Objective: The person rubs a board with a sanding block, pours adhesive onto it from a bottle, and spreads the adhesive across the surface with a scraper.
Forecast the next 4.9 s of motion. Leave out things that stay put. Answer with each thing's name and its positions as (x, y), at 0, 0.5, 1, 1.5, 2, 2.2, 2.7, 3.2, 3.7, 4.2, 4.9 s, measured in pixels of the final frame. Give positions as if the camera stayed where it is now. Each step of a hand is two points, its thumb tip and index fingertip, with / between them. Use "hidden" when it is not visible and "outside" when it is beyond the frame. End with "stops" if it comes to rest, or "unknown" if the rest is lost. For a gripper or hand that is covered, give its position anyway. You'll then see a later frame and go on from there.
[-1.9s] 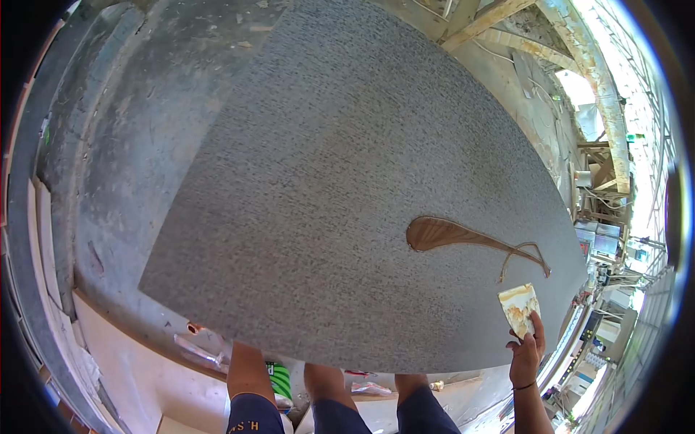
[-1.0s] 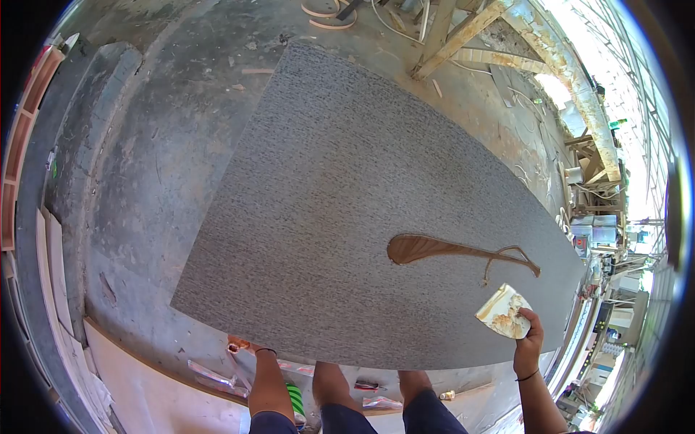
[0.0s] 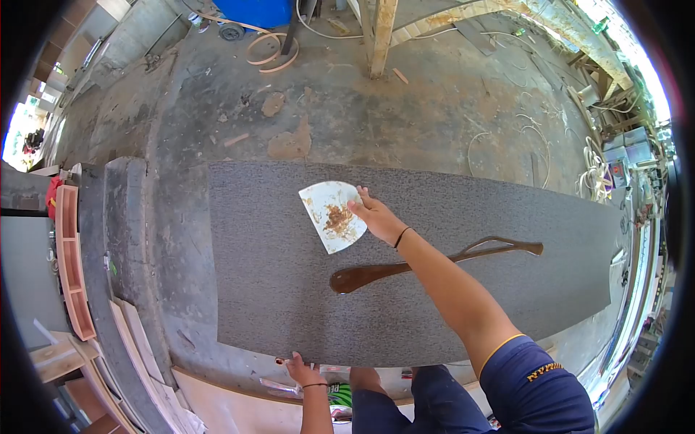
white plastic glue scraper: (332, 215) (338, 215) (339, 215) (347, 207) (431, 288) (429, 287) (311, 288) (193, 254) (307, 276) (188, 213) (229, 212)
left hand: (293, 352)/(292, 353) (295, 348)/(274, 353) (270, 316)/(252, 316) unknown
right hand: (348, 204)/(354, 194) (350, 204)/(350, 198) (351, 203)/(347, 203) (364, 213)/(364, 207) (446, 277)/(436, 278) (439, 271)/(434, 272) (316, 273)/(310, 270) (199, 246)/(187, 240) (308, 259)/(297, 251) (196, 207)/(188, 195) (236, 205)/(230, 191)

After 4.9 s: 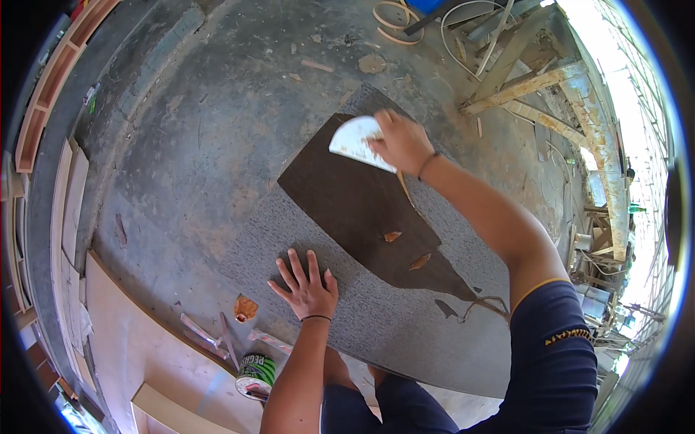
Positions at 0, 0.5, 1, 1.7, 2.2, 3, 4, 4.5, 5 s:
white plastic glue scraper: (359, 142) (385, 58) (424, 240) (399, 197) (457, 83) (415, 304) (458, 300) (432, 314) (483, 156)
right hand: (376, 142)/(382, 124) (396, 61)/(408, 48) (438, 242)/(450, 223) (413, 201)/(423, 187) (467, 95)/(484, 87) (430, 303)/(436, 296) (469, 295)/(478, 285) (446, 316)/(448, 310) (492, 165)/(501, 157)

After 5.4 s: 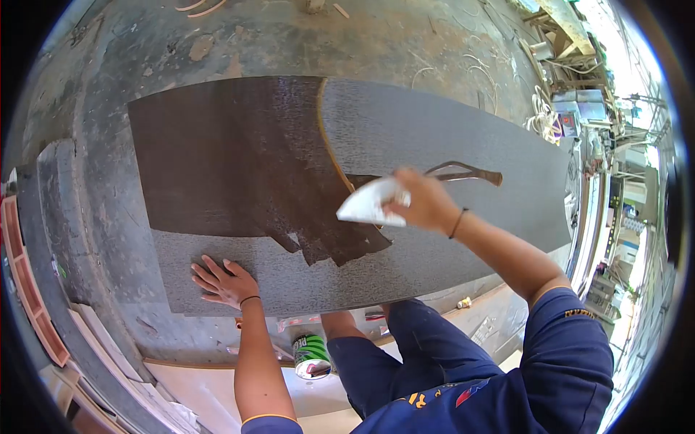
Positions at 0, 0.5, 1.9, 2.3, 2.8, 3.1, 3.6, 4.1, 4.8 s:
white plastic glue scraper: (371, 204) (375, 247) (424, 242) (362, 118) (440, 123) (443, 194) (421, 180) (446, 34) (463, 229)
right hand: (387, 193)/(395, 173) (393, 240)/(394, 235) (438, 238)/(439, 235) (379, 119)/(383, 110) (463, 134)/(475, 120) (455, 199)/(462, 191) (436, 180)/(440, 174) (458, 49)/(472, 40) (477, 228)/(479, 224)

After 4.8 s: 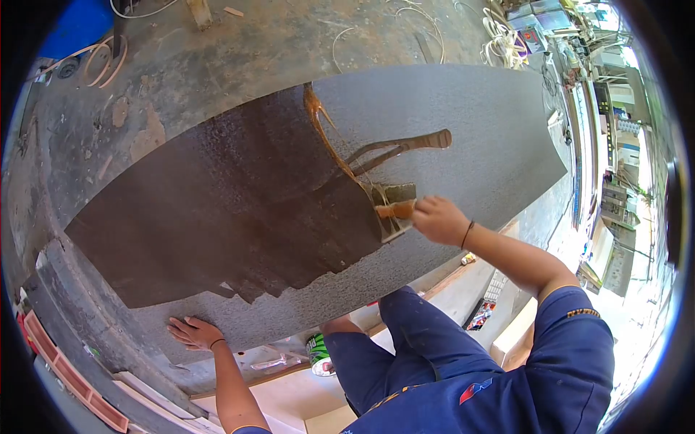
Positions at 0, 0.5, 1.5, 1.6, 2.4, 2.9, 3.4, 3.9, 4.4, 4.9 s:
white plastic glue scraper: (399, 226) (291, 71) (409, 198) (391, 161) (454, 156) (445, 197) (386, 57) (488, 107) (202, 287) (344, 249)
right hand: (417, 219)/(417, 213) (311, 68)/(312, 53) (427, 188)/(430, 183) (410, 155)/(413, 149) (468, 157)/(476, 141) (458, 189)/(461, 182) (403, 59)/(407, 48) (506, 109)/(537, 92) (217, 280)/(207, 256) (349, 248)/(363, 216)

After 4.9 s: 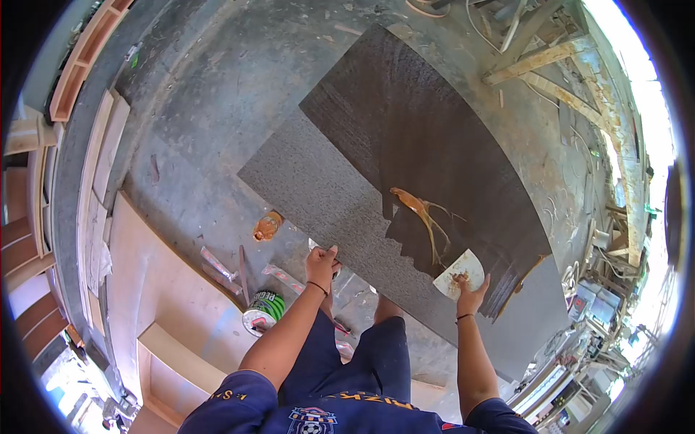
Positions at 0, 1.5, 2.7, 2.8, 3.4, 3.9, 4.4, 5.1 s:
white plastic glue scraper: (459, 276) (308, 99) (244, 151) (233, 163) (350, 210) (365, 176) (252, 215) (413, 235)
left hand: (335, 246)/(329, 254) (337, 247)/(332, 258) (344, 251)/(340, 254) (346, 255)/(342, 252) (350, 260)/(347, 267) (360, 265)/(355, 273) (369, 278)/(362, 269) (383, 283)/(373, 286)
right hand: (465, 277)/(490, 272) (296, 114)/(313, 100) (248, 173)/(248, 155) (238, 186)/(236, 167) (354, 239)/(347, 208) (359, 201)/(368, 176) (261, 237)/(253, 218) (415, 268)/(421, 240)

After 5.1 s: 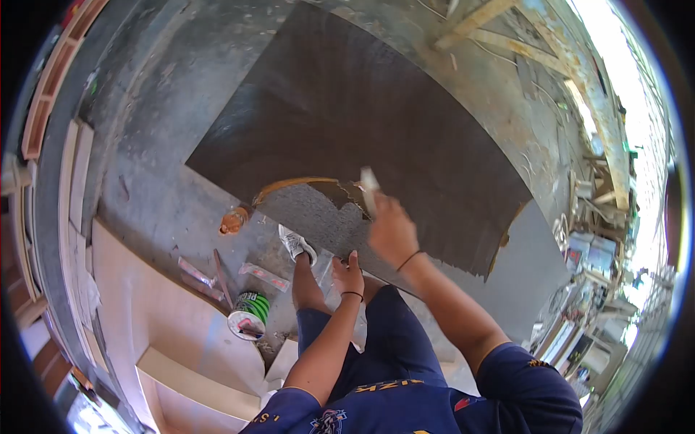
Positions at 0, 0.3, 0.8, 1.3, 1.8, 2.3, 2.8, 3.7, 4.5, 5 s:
white plastic glue scraper: (369, 190) (356, 180) (247, 211) (360, 205) (390, 202) (280, 236) (425, 217) (333, 240) (410, 269) (421, 243)
left hand: (353, 253)/(344, 259) (351, 252)/(348, 262) (365, 260)/(356, 257) (372, 269)/(365, 269) (374, 266)/(373, 274) (375, 268)/(371, 281) (394, 278)/(391, 286) (408, 288)/(402, 286) (428, 296)/(423, 301) (429, 297)/(424, 302)
right hand: (379, 224)/(380, 193) (354, 207)/(360, 181) (257, 230)/(249, 215) (363, 241)/(354, 214) (386, 232)/(390, 206) (288, 258)/(281, 239) (428, 249)/(425, 222) (344, 263)/(337, 241) (426, 286)/(425, 264) (420, 268)/(423, 245)

